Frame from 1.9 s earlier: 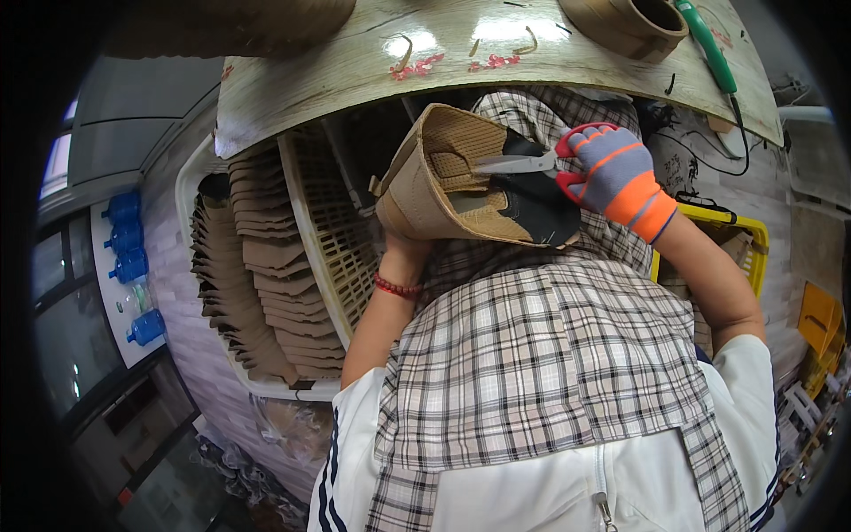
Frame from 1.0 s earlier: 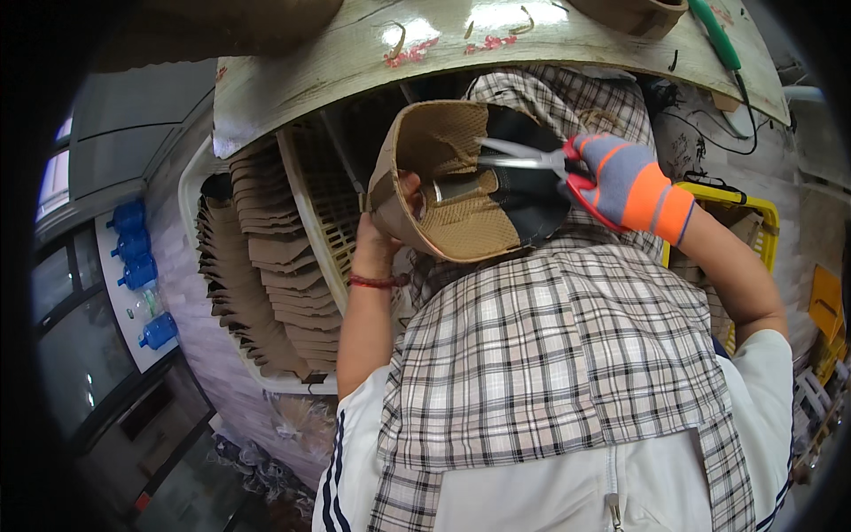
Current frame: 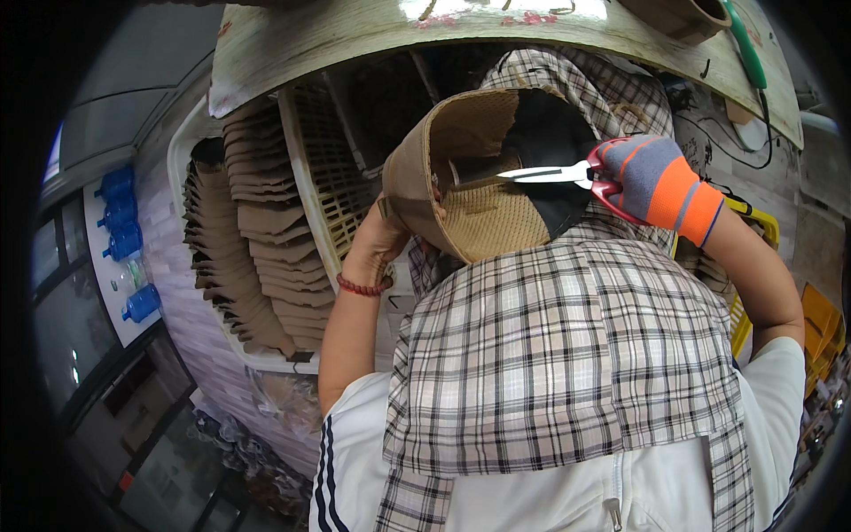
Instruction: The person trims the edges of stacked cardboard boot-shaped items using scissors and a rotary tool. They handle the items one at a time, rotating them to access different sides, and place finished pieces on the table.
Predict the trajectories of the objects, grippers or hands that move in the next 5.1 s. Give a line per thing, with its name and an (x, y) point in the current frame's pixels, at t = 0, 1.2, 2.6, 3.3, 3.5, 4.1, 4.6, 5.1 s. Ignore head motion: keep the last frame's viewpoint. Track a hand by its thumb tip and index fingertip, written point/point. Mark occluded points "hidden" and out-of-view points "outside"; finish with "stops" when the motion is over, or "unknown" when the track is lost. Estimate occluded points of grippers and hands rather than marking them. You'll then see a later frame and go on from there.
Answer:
red-handled scissors: (582, 174) (583, 154) (550, 183) (522, 186) (519, 187) (524, 157) (518, 150) (560, 170)
left hand: (439, 211)/(430, 187) (434, 212)/(439, 197) (446, 217)/(448, 196) (443, 217)/(443, 197) (442, 218)/(442, 198) (406, 151)/(413, 141) (401, 145)/(409, 141) (417, 149)/(425, 131)
right hand: (599, 185)/(600, 167) (600, 165)/(603, 146) (564, 231)/(578, 173) (532, 221)/(570, 186) (534, 215)/(559, 183) (525, 161)/(576, 200) (501, 161)/(564, 186) (561, 161)/(593, 220)

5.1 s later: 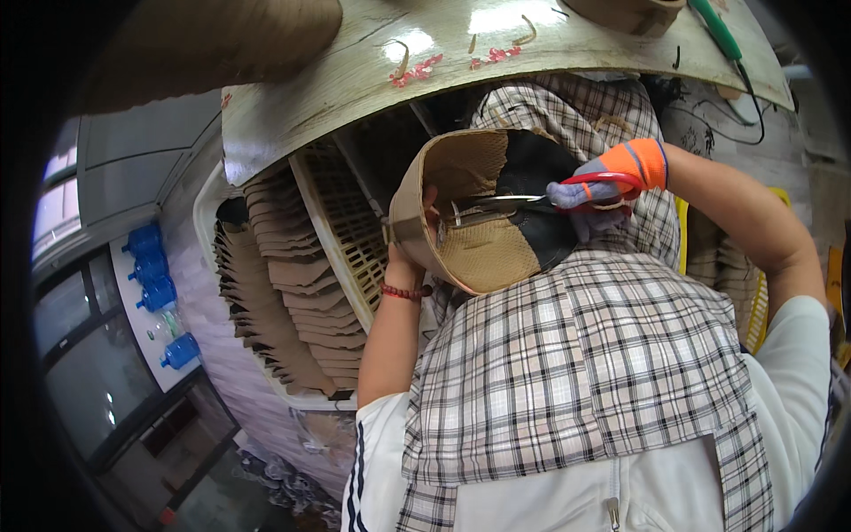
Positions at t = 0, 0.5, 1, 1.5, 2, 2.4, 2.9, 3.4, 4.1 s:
red-handled scissors: (551, 198) (551, 178) (603, 195) (593, 185) (599, 184) (601, 176) (610, 135) (574, 147) (569, 149)
tan boot upper: (481, 209) (480, 195) (449, 139) outside outside outside outside hidden hidden
tan boot upper: (625, 13) (625, 13) (625, 13) (625, 13) (625, 13) outside (476, 165) (487, 184) (488, 184)
left hand: (420, 197)/(426, 178) (430, 179)/(434, 164) (410, 167)/(409, 121) unknown
right hand: (547, 191)/(591, 239) (555, 164)/(590, 216) (604, 222)/(605, 208) (592, 212)/(590, 204) (598, 204)/(594, 205) (602, 201)/(592, 187) (624, 153)/(628, 128) (597, 152)/(592, 131) (590, 157)/(585, 136)

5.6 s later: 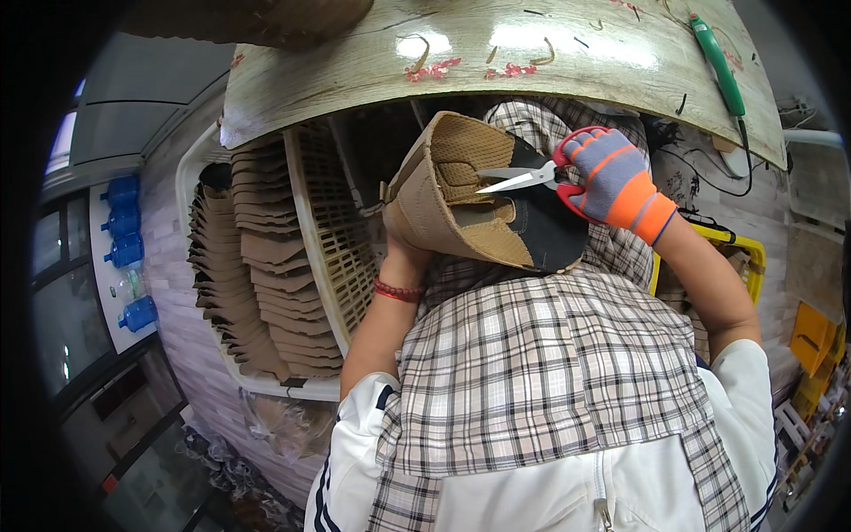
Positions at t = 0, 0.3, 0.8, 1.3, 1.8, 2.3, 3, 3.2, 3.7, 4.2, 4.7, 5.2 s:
red-handled scissors: (549, 174) (560, 163) (569, 167) (539, 243) (550, 220) (497, 226) (548, 215) (538, 218) (507, 227) (497, 230) (506, 201) (494, 187)
tan boot upper: (479, 193) (481, 193) (466, 193) (470, 214) (466, 213) (458, 215) (462, 222) (461, 220) (457, 220) stops
left hand: (420, 178)/(424, 162) (422, 177)/(427, 164) (410, 171)/(414, 147) (430, 256)/(426, 225) (428, 256)/(427, 240) (427, 255)/(430, 240) (433, 259)/(433, 238) (432, 259)/(431, 237) (431, 260)/(431, 241) (429, 259)/(431, 240) (383, 197)/(401, 190) (373, 190)/(395, 180)
right hand: (568, 186)/(567, 163) (580, 177)/(580, 155) (580, 189)/(584, 168) (563, 256)/(567, 233) (565, 231)/(567, 210) (519, 227)/(521, 208) (561, 233)/(566, 197) (556, 237)/(559, 207) (523, 272)/(542, 212) (510, 261)/(533, 224) (516, 217)/(554, 235) (488, 204)/(542, 222)

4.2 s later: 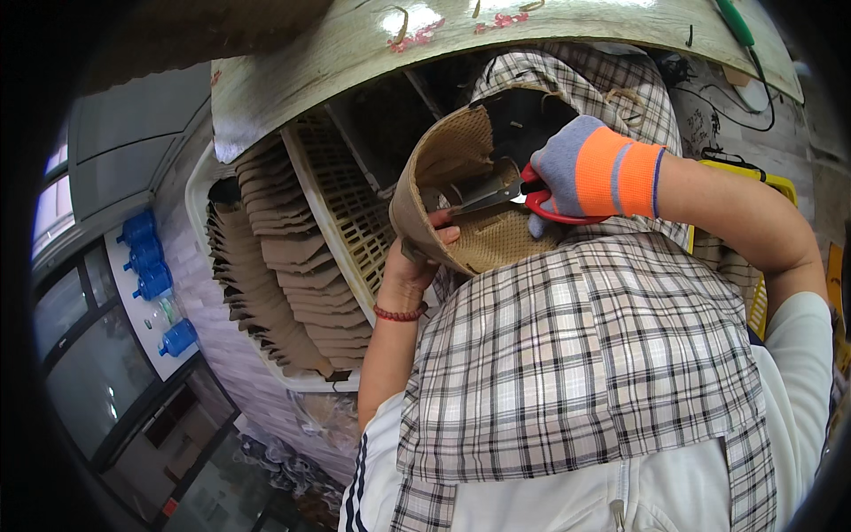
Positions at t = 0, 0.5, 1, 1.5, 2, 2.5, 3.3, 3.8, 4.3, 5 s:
red-handled scissors: (519, 192) (523, 160) (507, 146) (523, 172) (557, 146) (561, 150) (623, 140) (655, 80) outside outside
tan boot upper: (476, 184) (478, 180) (474, 180) (475, 175) (483, 162) (483, 164) hidden hidden outside outside
left hand: (453, 233)/(453, 213) (393, 178)/(410, 167) (381, 172)/(403, 158) (391, 170)/(405, 156) (430, 151)/(432, 134) (416, 158)/(424, 141) unknown
right hand: (538, 223)/(557, 179) (536, 175)/(581, 188) (503, 166)/(565, 176) (534, 191)/(577, 192) (569, 126)/(596, 195) (582, 170)/(593, 180) (646, 145)/(614, 189) (647, 101)/(656, 92) outside outside

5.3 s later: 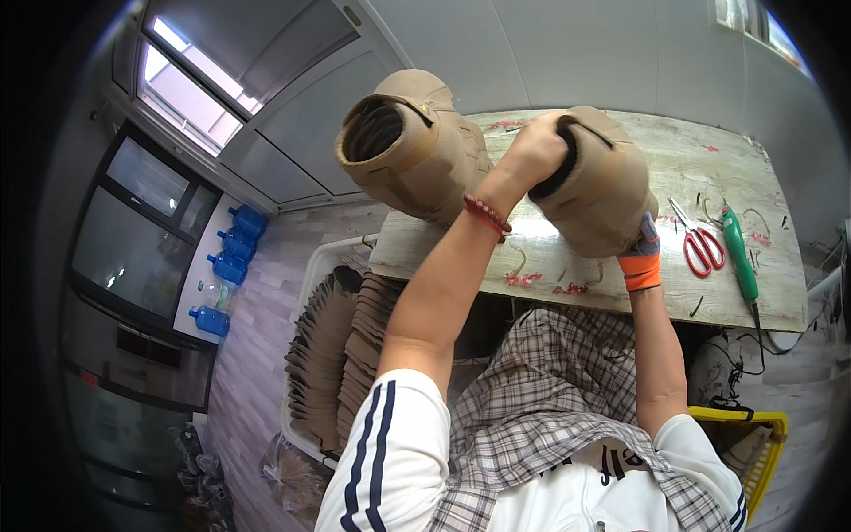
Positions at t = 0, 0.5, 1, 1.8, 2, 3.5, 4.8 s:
tan boot upper: (574, 170) (554, 150) (559, 149) hidden hidden hidden hidden
short stack of tan boot uppers: (596, 184) (601, 167) (612, 159) (538, 147) (600, 175) (503, 172) (347, 302)
tall stack of tan boot uppers: (415, 149) (416, 161) (413, 190) (427, 208) (472, 242) (398, 280) (338, 383)
left hand: (559, 141)/(572, 126) (370, 150)/(376, 151) (361, 234)/(380, 233) (381, 250)/(397, 250) (390, 252)/(406, 252) (337, 349)/(340, 335) (342, 474)/(344, 464)
right hand: (647, 216)/(629, 200) (646, 202)/(643, 183) (629, 171)/(634, 154) (561, 144)/(554, 134) (634, 164)/(620, 152) (584, 121)/(572, 118) (368, 299)/(380, 271)

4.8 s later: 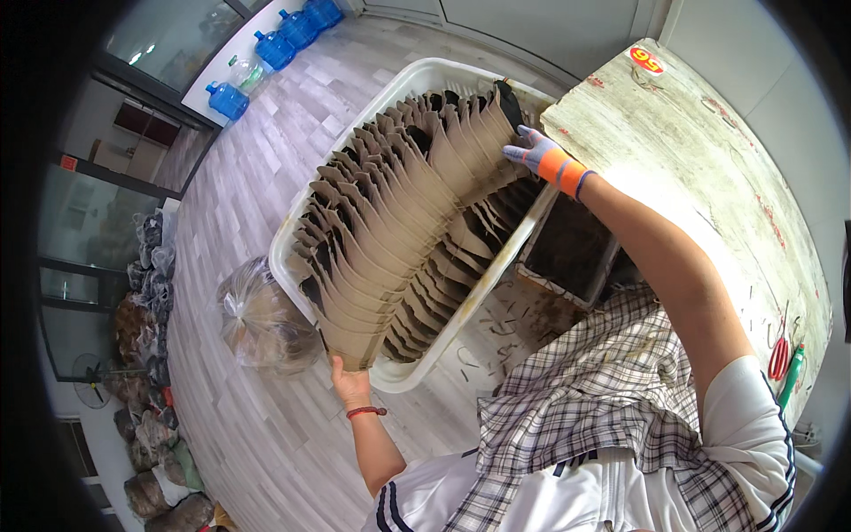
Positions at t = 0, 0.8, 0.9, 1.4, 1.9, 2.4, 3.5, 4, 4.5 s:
short stack of tan boot uppers: (479, 140) (505, 154) (499, 158) (511, 157) (523, 168) hidden hidden hidden hidden
tall stack of tan boot uppers: (386, 233) (415, 277) (410, 271) (406, 266) (405, 270) hidden hidden hidden hidden
long stack of tan boot uppers: hidden hidden hidden hidden hidden (707, 516) (653, 512) (651, 524) (643, 531)
left hand: (335, 354)/(337, 337) (369, 402)/(370, 377) (368, 399)/(365, 377) (370, 386)/(366, 371) (355, 373)/(322, 366) (705, 328)/(718, 327) (732, 477)/(736, 469) (713, 481)/(724, 465) (691, 484)/(689, 475)
right hand: (495, 150)/(518, 125) (523, 162)/(535, 159) (515, 164)/(537, 166) (517, 174)/(544, 162) (605, 273)/(604, 248) (716, 441)/(721, 437) outside outside outside

